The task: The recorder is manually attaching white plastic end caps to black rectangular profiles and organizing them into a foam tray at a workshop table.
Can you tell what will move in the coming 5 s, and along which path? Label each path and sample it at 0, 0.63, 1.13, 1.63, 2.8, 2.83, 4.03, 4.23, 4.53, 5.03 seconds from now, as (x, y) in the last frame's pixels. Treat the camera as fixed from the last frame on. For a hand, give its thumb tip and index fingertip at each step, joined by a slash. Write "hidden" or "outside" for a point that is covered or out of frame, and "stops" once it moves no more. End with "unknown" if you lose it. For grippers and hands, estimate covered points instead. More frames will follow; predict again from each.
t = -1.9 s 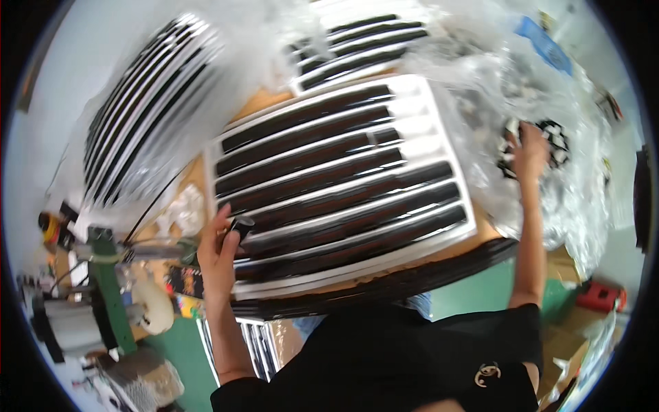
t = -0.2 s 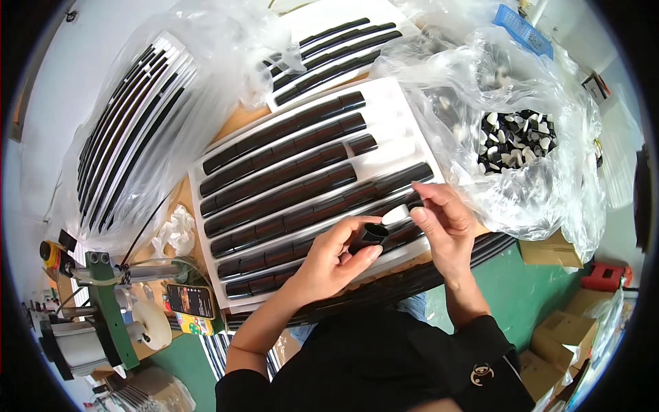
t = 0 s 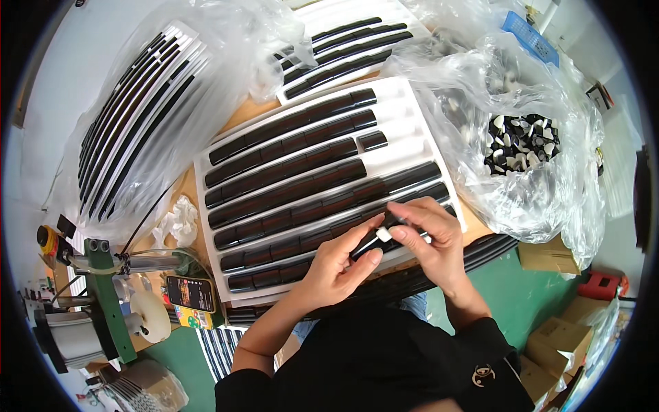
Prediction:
glossy black cap: (367, 245) (367, 254) (371, 260) (373, 253) (414, 151) stops
glossy black cap: (349, 171) (349, 171) (349, 171) (349, 171) (351, 166) (351, 167) (383, 231) (381, 245) (383, 251) (385, 260)
white-tipped black insert: (388, 230) (383, 240) (385, 250) hidden hidden hidden hidden hidden hidden hidden
white-tipped black insert: hidden hidden hidden hidden hidden hidden (404, 221) (397, 232) (398, 239) (400, 247)
left hand: (379, 256)/(380, 220) (382, 262)/(373, 215) (377, 264)/(373, 225) (368, 252)/(376, 226) (347, 180)/(360, 168) (347, 180)/(362, 168) (389, 242)/(378, 222) (396, 254)/(385, 215) (400, 265)/(395, 217) (400, 274)/(392, 222)
right hand: (395, 234)/(393, 209) (389, 248)/(388, 236) (386, 265)/(386, 244) (363, 275)/(387, 237) (463, 149)/(474, 141) (483, 145)/(490, 139) (414, 229)/(414, 219) (406, 240)/(404, 230) (407, 244)/(405, 236) (407, 250)/(405, 242)

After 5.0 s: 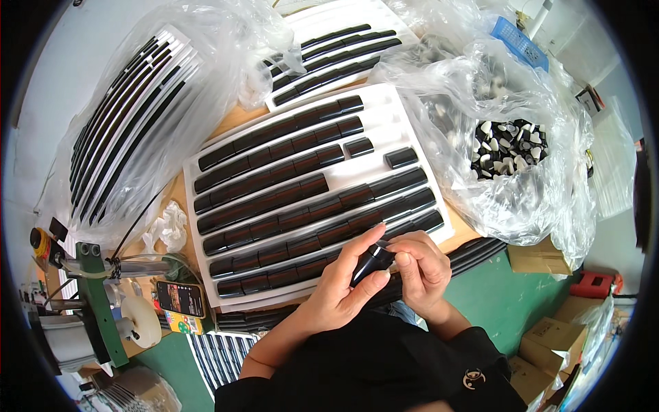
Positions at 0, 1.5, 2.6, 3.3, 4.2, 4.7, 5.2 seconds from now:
glossy black cap: (371, 264) (365, 179) (373, 166) stops
glossy black cap: (314, 185) (333, 200) (312, 210) (352, 249) (356, 260) (354, 278) (340, 177)
white-tipped black insert: hidden hidden (504, 134) (461, 169) (373, 255) (369, 275) hidden
left hand: (386, 278)/(378, 227) (342, 209)/(325, 182) (331, 219)/(325, 201) (360, 252)/(369, 234) (351, 249)/(351, 253) (351, 267)/(345, 275) (302, 197)/(297, 186)
right hand: (393, 254)/(391, 246) (361, 199)/(385, 170) (499, 133)/(501, 135) (465, 172)/(457, 169) (376, 266)/(366, 240) (373, 285)/(361, 262) (350, 175)/(353, 164)

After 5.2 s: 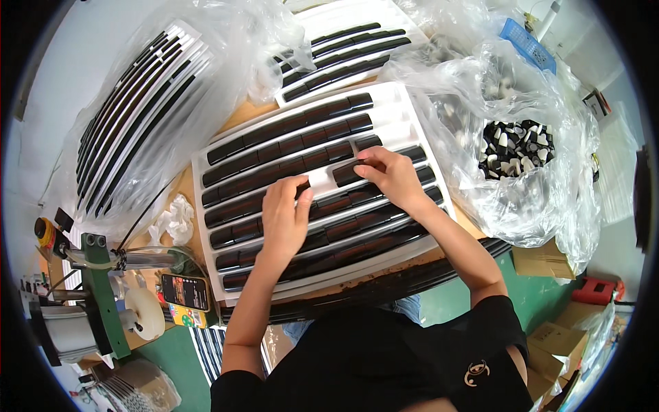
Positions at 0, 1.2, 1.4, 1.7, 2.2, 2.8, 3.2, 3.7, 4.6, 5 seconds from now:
glossy black cap: (301, 190) (291, 203) (312, 221) (322, 229) (334, 229) (343, 260) (347, 263) (352, 270) (314, 183) (324, 178)
white-tipped black insert: hidden hidden (507, 139) (515, 145) (368, 223) (370, 256) (370, 259) (371, 266) hidden hidden
left hand: (310, 192)/(305, 181) (304, 204)/(293, 190) (326, 227)/(320, 211) (335, 231)/(326, 217) (331, 222)/(335, 216) (352, 245)/(344, 246) (347, 244)/(346, 252) (347, 248)/(345, 260) (314, 180)/(309, 174) (325, 176)/(315, 173)
right hand: (358, 172)/(361, 160) (499, 147)/(507, 145) (506, 144)/(514, 141) (515, 148)/(522, 138) (379, 234)/(382, 210) (373, 268)/(367, 241) (370, 275)/(365, 248) (370, 279)/(365, 254) (516, 150)/(526, 138) (513, 154)/(518, 144)

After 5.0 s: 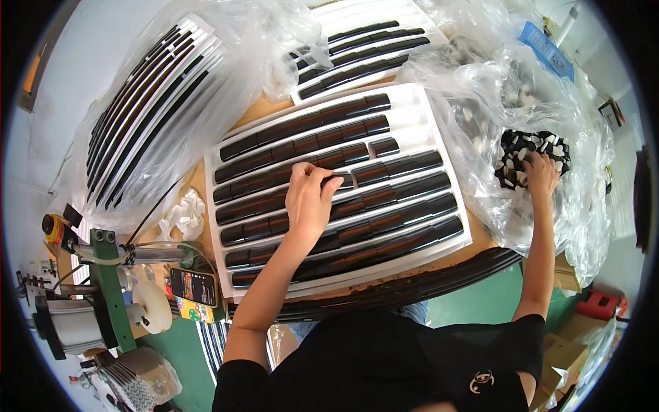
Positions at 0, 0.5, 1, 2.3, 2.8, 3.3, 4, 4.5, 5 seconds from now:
glossy black cap: (276, 198) (287, 190) (311, 209) (359, 262) (370, 278) (323, 211) (307, 195) stops
glossy black cap: (258, 204) (258, 204) (258, 204) (258, 204) (258, 204) (258, 204) (260, 203) (261, 202) (343, 244)
white-tipped black insert: hidden (508, 157) (458, 195) (380, 256) (381, 275) (337, 205) hidden hidden hidden
white-tipped black insert: hidden hidden hidden hidden hidden hidden hidden (523, 168) (382, 239)
left hand: (339, 179)/(328, 175) (298, 202)/(299, 193) (307, 208)/(304, 199) (368, 249)/(358, 258) (367, 267)/(361, 274) (317, 218)/(318, 206) (287, 193)/(288, 185) (275, 214)/(271, 197) (348, 242)/(347, 226)
right hand: (528, 163)/(533, 154) (509, 158)/(514, 153) (461, 207)/(469, 182) (382, 271)/(378, 249) (382, 288)/(380, 271) (484, 175)/(485, 161) (512, 174)/(514, 164) (537, 169)/(534, 162) (392, 250)/(395, 221)

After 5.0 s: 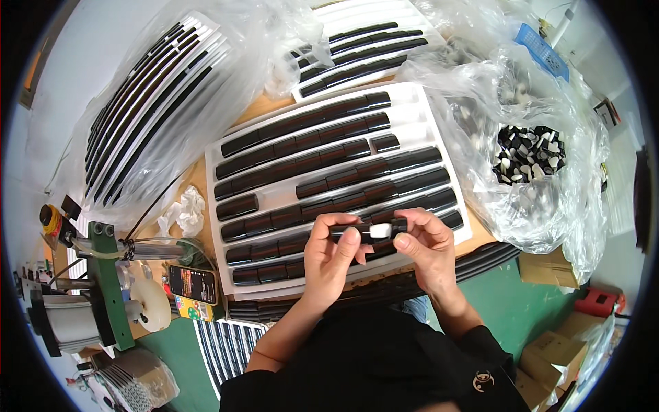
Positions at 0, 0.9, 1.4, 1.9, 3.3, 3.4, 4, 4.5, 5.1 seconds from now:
glossy black cap: (350, 233) (357, 263) (353, 260) (355, 261) (274, 194) (274, 196) (279, 192) stops
glossy black cap: (245, 204) (245, 204) (245, 204) (245, 204) hidden hidden hidden (241, 204) (327, 226)
white-tipped black insert: (387, 230) (384, 258) (383, 258) (381, 257) hidden hidden hidden hidden hidden
white-tipped black insert: hidden hidden hidden hidden hidden hidden hidden (543, 147) (366, 228)
left hand: (354, 232)/(351, 218) (362, 247)/(360, 252) (357, 244)/(351, 249) (357, 245)/(352, 251) (273, 197)/(265, 189) (274, 197)/(266, 189) (282, 193)/(269, 186) (245, 213)/(248, 198) (322, 227)/(312, 211)
right hand: (397, 241)/(399, 212) (393, 264)/(385, 244) (389, 263)/(381, 244) (387, 263)/(379, 244) (509, 151)/(509, 138) (509, 152)/(507, 138) (505, 145)/(506, 141) (553, 161)/(546, 154) (384, 239)/(384, 216)

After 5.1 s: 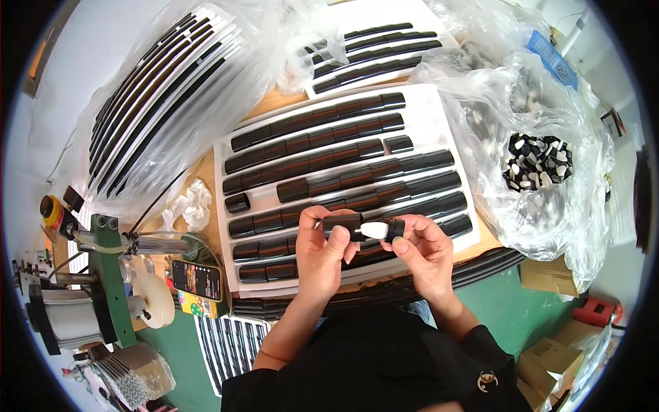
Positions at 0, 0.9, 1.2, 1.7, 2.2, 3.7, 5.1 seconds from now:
glossy black cap: (343, 227) (366, 258) (367, 260) (369, 262) (255, 204) (263, 198) (263, 198)
glossy black cap: (237, 203) (237, 203) (237, 203) (237, 203) hidden hidden (275, 230)
white-tipped black insert: (381, 230) (388, 252) (389, 255) (384, 261) hidden hidden hidden
left hand: (337, 226)/(327, 210) (370, 246)/(365, 245) (374, 249)/(367, 250) (365, 249)/(360, 252) (254, 195)/(251, 195) (259, 201)/(253, 191) (272, 227)/(269, 212)
right hand: (398, 241)/(398, 218) (390, 267)/(385, 242) (392, 271)/(388, 246) (385, 270)/(381, 248) (519, 175)/(524, 164) (521, 165)/(524, 161) (491, 217)/(484, 196)

